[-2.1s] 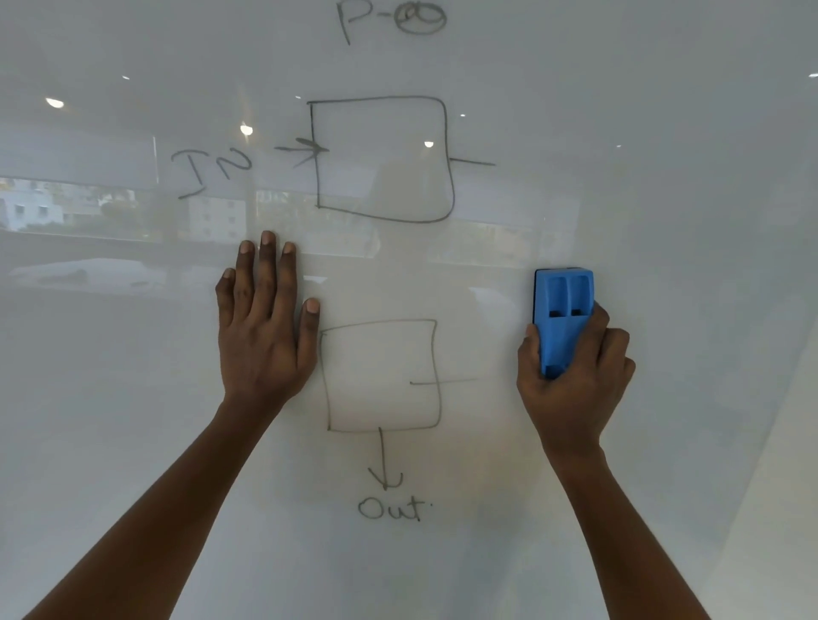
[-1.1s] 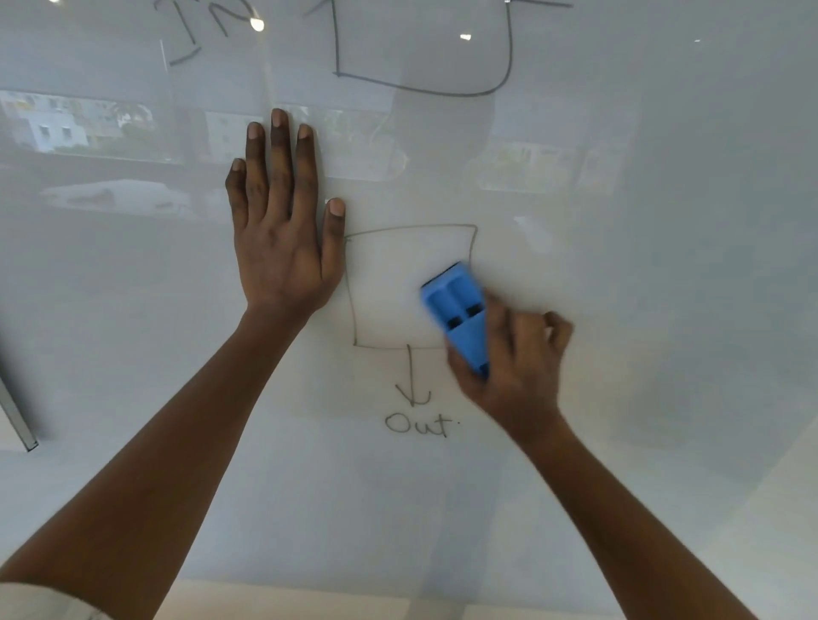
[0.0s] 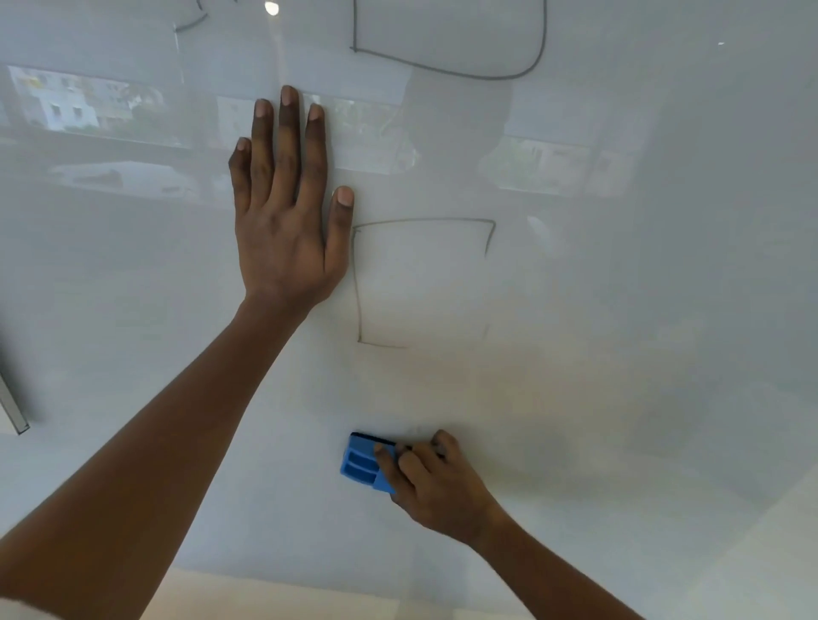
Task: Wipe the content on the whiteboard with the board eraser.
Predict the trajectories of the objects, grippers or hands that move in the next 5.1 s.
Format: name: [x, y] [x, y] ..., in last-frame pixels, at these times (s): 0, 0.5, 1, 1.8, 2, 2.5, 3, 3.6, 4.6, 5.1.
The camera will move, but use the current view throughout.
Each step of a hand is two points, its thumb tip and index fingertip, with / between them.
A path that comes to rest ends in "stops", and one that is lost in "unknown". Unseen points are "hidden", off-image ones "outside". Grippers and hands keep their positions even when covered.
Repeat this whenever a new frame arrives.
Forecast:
blue board eraser: [387, 468] [451, 342] [485, 262] [483, 199] [601, 75] [387, 339] [493, 148] [337, 392] [493, 124] [411, 309]
left hand: [327, 181]/[286, 110] [329, 180]/[287, 109] [330, 182]/[289, 110] [322, 182]/[293, 110] [324, 182]/[295, 110] [324, 181]/[295, 108] [282, 158]/[250, 80] [289, 167]/[263, 89] stops
right hand: [394, 470]/[384, 442] [442, 368]/[467, 327] [484, 283]/[519, 241] [482, 222]/[526, 170] [571, 105]/[660, 65] [409, 320]/[414, 274] [491, 163]/[546, 107] [354, 393]/[335, 359] [485, 145]/[549, 105] [433, 319]/[468, 280]

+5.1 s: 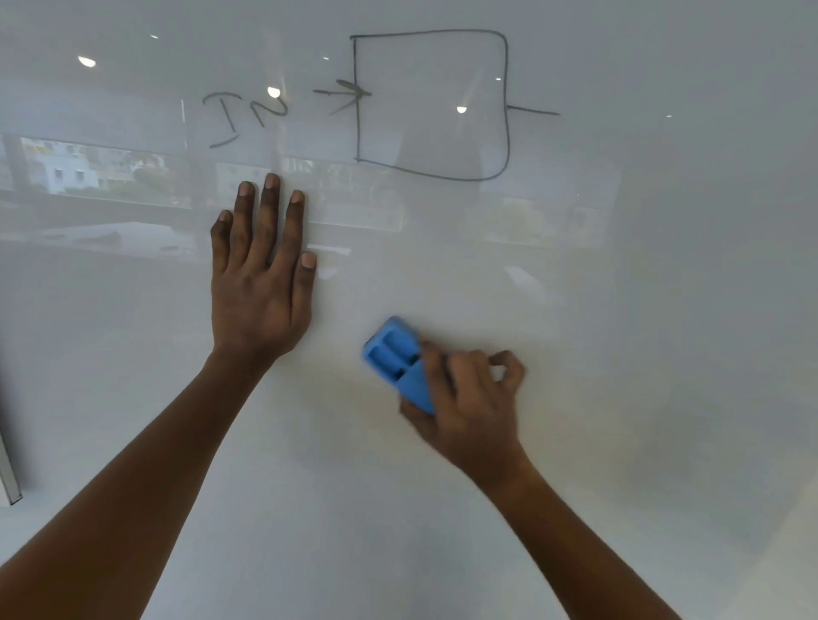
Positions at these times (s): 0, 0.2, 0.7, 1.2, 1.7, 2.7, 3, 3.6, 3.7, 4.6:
blue board eraser: [408, 368] [634, 353] [458, 381] [767, 307] [503, 277] [408, 197] [383, 190] [348, 183] [355, 183] [356, 165]
left hand: [297, 249]/[276, 188] [297, 250]/[276, 189] [296, 249]/[275, 190] [299, 251]/[279, 192] [304, 252]/[284, 191] [425, 199]/[381, 170] [401, 186]/[346, 161] [371, 196]/[315, 164] [373, 198]/[317, 159] [334, 150]/[286, 101]
right hand: [427, 377]/[458, 340] [626, 363]/[689, 366] [444, 394]/[485, 369] [723, 291]/[760, 323] [481, 287]/[538, 272] [391, 254]/[423, 203] [351, 286]/[408, 217] [605, 215]/[650, 170] [604, 224]/[654, 176] [603, 228]/[652, 177]

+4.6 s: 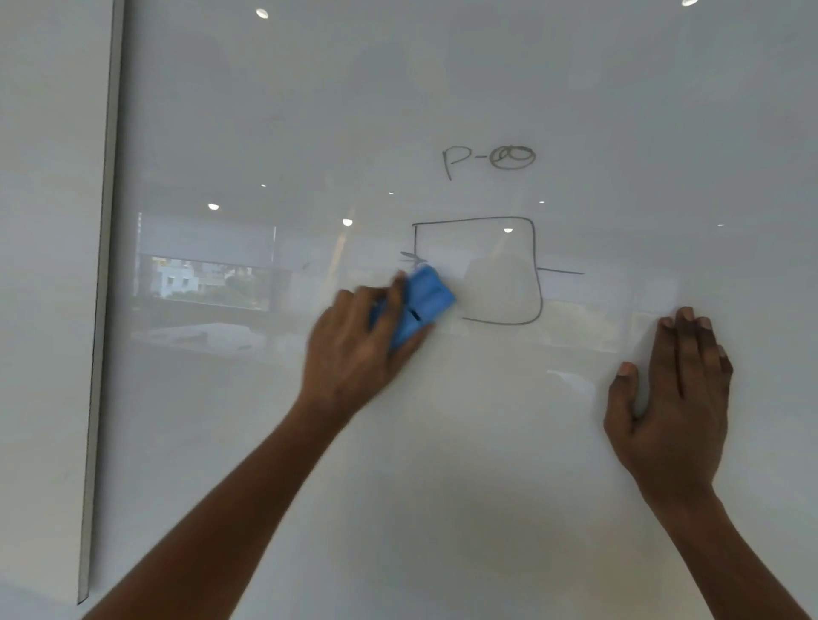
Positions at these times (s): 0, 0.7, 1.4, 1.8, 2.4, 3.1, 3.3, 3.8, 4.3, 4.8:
blue board eraser: [412, 311] [405, 268] [472, 284] [538, 306] [572, 302] [600, 278] [490, 206] [525, 149] [346, 115] [617, 210]
left hand: [395, 301]/[361, 267] [406, 268]/[370, 234] [458, 270]/[429, 224] [531, 316]/[514, 262] [560, 304]/[542, 250] [596, 292]/[572, 237] [488, 214]/[448, 171] [557, 170]/[509, 123] [358, 118]/[297, 112] [602, 218]/[577, 163]
right hand: [639, 368]/[679, 324] [639, 368]/[681, 325] [639, 368]/[680, 324] [646, 368]/[680, 325] stops

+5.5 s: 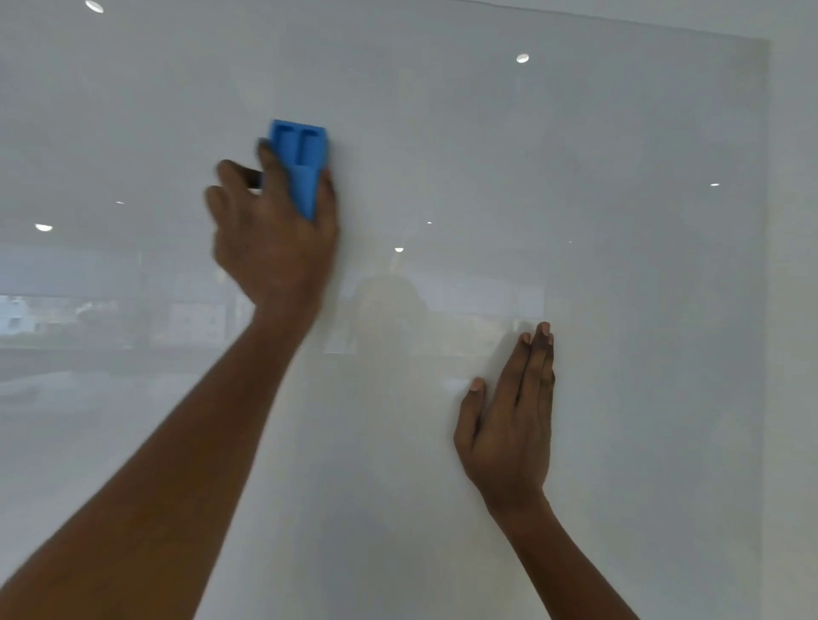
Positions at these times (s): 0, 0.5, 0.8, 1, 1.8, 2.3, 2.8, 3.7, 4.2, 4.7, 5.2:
blue board eraser: [295, 170] [604, 294] [596, 300] [512, 256] [477, 275] [491, 283] [641, 289] [621, 311] [595, 286] [666, 233] [410, 222]
left hand: [315, 174]/[250, 150] [600, 310]/[578, 265] [589, 313]/[571, 260] [506, 268]/[474, 226] [491, 262]/[454, 261] [356, 277]/[333, 243] [326, 288]/[301, 235] [322, 286]/[300, 234] stops

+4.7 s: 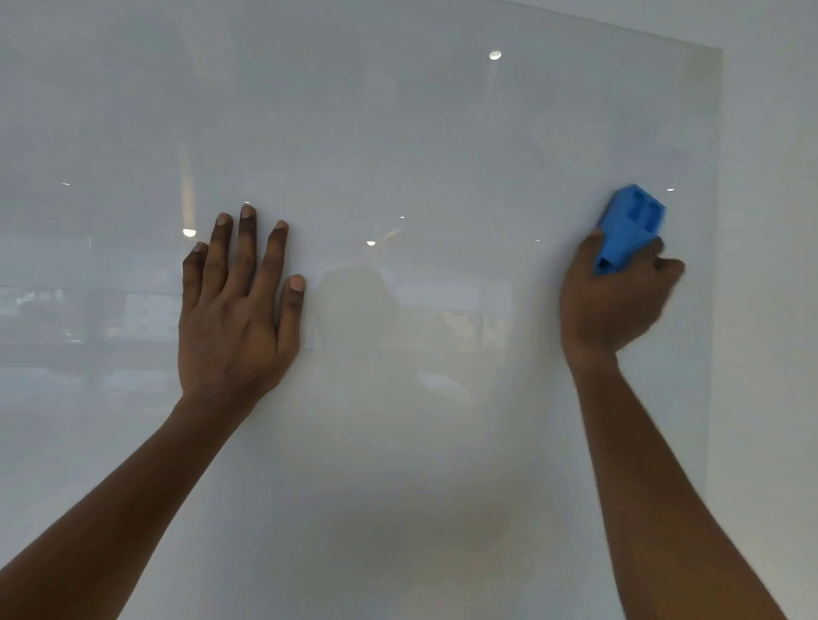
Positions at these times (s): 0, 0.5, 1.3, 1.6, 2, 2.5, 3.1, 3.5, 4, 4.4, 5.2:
blue board eraser: [626, 230] [378, 212] [514, 130] [339, 188] [542, 253] [405, 350] [597, 415] [589, 427] [299, 476] [553, 470] [304, 436]
left hand: [284, 275]/[260, 219] [278, 276]/[259, 219] [282, 275]/[260, 220] [276, 275]/[259, 220] [278, 275]/[260, 220] [276, 275]/[258, 220] [270, 289]/[249, 228] [239, 390]/[207, 331] [230, 393]/[205, 331] [234, 391]/[207, 332] [227, 396]/[211, 339]
right hand: [589, 228]/[632, 241] [382, 239]/[420, 192] [493, 143]/[552, 130] [348, 219]/[388, 173] [519, 267]/[573, 259] [391, 369]/[441, 339] [566, 425]/[615, 422] [561, 430]/[610, 437] [287, 495]/[339, 460] [538, 479]/[590, 488] [290, 465]/[336, 404]

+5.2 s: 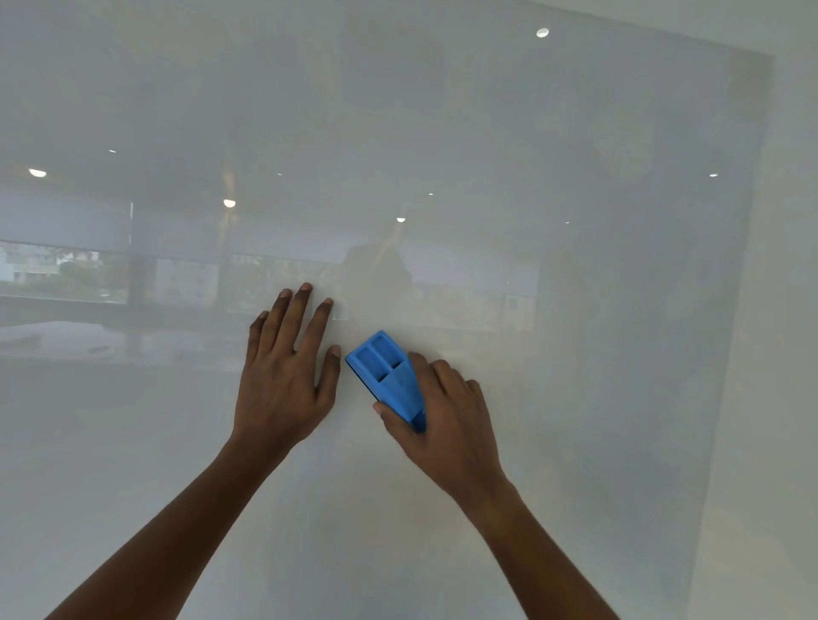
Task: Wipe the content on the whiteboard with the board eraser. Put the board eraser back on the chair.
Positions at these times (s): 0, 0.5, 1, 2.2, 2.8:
blue board eraser: [390, 378] [417, 389] [514, 418] outside outside
left hand: [327, 345]/[313, 301] [392, 420]/[375, 332] [482, 449]/[472, 384] outside outside
right hand: [381, 398]/[412, 357] [420, 417]/[428, 352] [564, 467]/[571, 399] outside outside

